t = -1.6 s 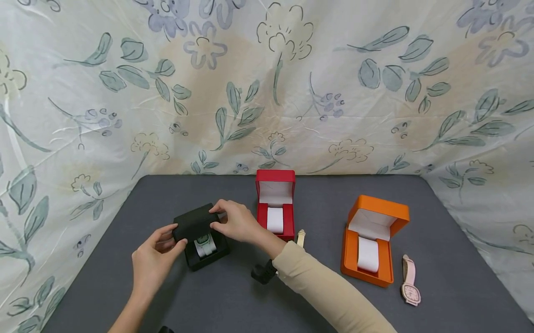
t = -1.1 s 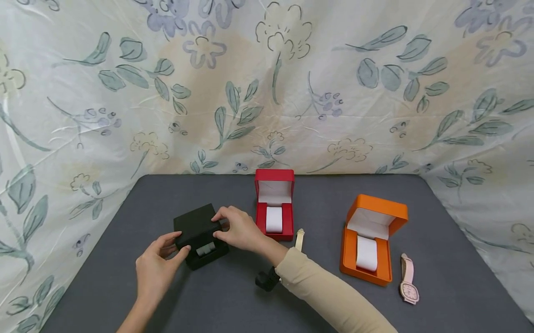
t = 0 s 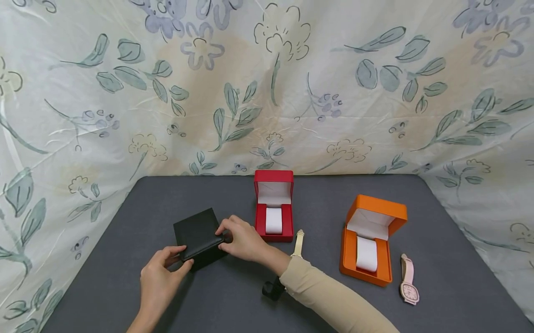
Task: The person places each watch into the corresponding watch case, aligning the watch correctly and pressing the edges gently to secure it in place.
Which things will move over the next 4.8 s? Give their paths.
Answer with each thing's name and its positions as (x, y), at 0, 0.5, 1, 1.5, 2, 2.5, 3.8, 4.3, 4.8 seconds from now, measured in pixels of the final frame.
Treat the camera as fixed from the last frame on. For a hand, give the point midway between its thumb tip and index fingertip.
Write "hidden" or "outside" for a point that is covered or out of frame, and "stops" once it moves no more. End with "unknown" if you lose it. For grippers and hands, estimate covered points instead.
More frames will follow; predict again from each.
cream wristwatch: (299, 244) (299, 244) (299, 244) (299, 244) (299, 244) (299, 244) (299, 244) (296, 262) (296, 262)
left hand: (189, 256) (189, 257) (189, 256) (197, 246) (221, 238) (252, 236) (276, 219) stops
right hand: (218, 243) (219, 242) (220, 241) (227, 233) (250, 224) (276, 223) (302, 253) (302, 263) (300, 263)

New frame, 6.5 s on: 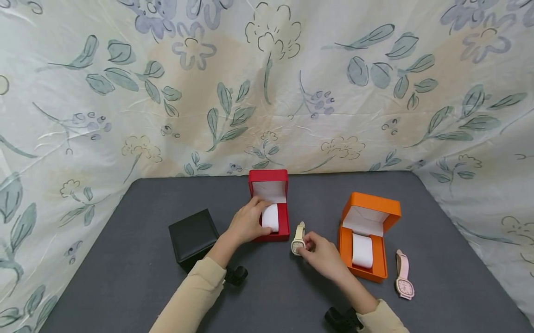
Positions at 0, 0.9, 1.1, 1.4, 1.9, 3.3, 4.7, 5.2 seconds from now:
cream wristwatch: (298, 246) (301, 237) (303, 234) (303, 232) (299, 231) (291, 234) (287, 234) (286, 235)
white watch cushion: (270, 218) (271, 219) (271, 221) (273, 228) (279, 239) stops
left hand: (274, 217) (274, 219) (275, 221) (277, 229) (283, 241) stops
right hand: (301, 249) (304, 237) (306, 235) (306, 233) (301, 231) (296, 239) (291, 239) (290, 236)

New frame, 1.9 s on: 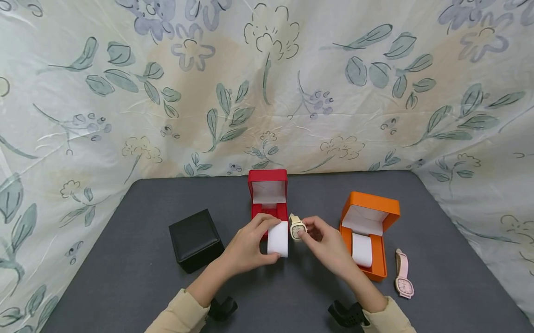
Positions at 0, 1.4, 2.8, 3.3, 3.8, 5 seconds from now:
cream wristwatch: (298, 230) (290, 233) (286, 233) (285, 234) (285, 236) (288, 238)
right hand: (300, 231) (295, 239) (290, 238) (289, 235) (289, 239) (288, 240)

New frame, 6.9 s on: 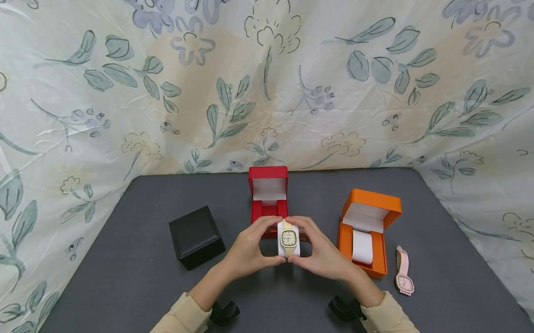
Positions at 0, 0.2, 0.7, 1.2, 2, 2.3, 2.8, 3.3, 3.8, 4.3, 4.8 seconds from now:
cream wristwatch: (289, 239) (288, 238) (287, 238) (284, 236) (280, 234) (277, 227) (274, 213) stops
white watch cushion: (288, 239) (287, 239) (287, 239) (284, 236) (279, 235) (277, 228) (274, 215) (271, 213) stops
left hand: (286, 242) (285, 241) (284, 241) (281, 238) (276, 237) (274, 229) (271, 217) stops
right hand: (289, 240) (288, 240) (288, 240) (291, 238) (285, 236) (284, 229) (280, 217) (276, 213) stops

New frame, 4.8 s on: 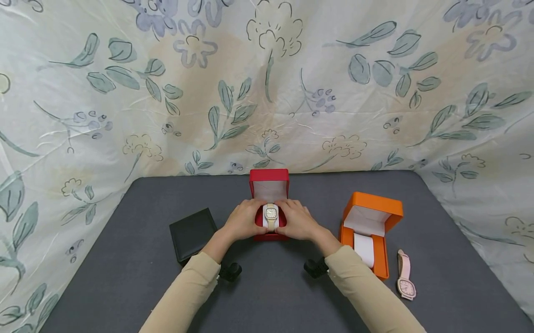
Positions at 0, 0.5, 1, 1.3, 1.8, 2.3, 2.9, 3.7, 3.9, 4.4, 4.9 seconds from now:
left hand: (270, 217) (268, 217) (269, 217) (269, 217) (269, 217) (264, 213) (247, 190) (249, 171) (252, 171) (255, 174) (255, 178)
right hand: (276, 217) (275, 217) (276, 217) (275, 217) (278, 215) (289, 203) (294, 186) (290, 170) (288, 170) (286, 174) (286, 179)

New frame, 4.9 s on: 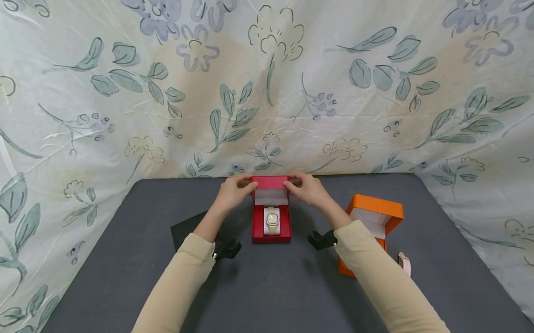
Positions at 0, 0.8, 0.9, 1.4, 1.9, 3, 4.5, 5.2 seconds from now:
red watch box: (271, 207) (271, 212) (271, 213) (271, 215) (271, 217) stops
left hand: (256, 180) (259, 190) (259, 192) (259, 200) (260, 212) (261, 227) (272, 220) (298, 226)
right hand: (286, 181) (287, 192) (287, 193) (288, 200) (288, 213) (287, 228) (309, 224) (330, 230)

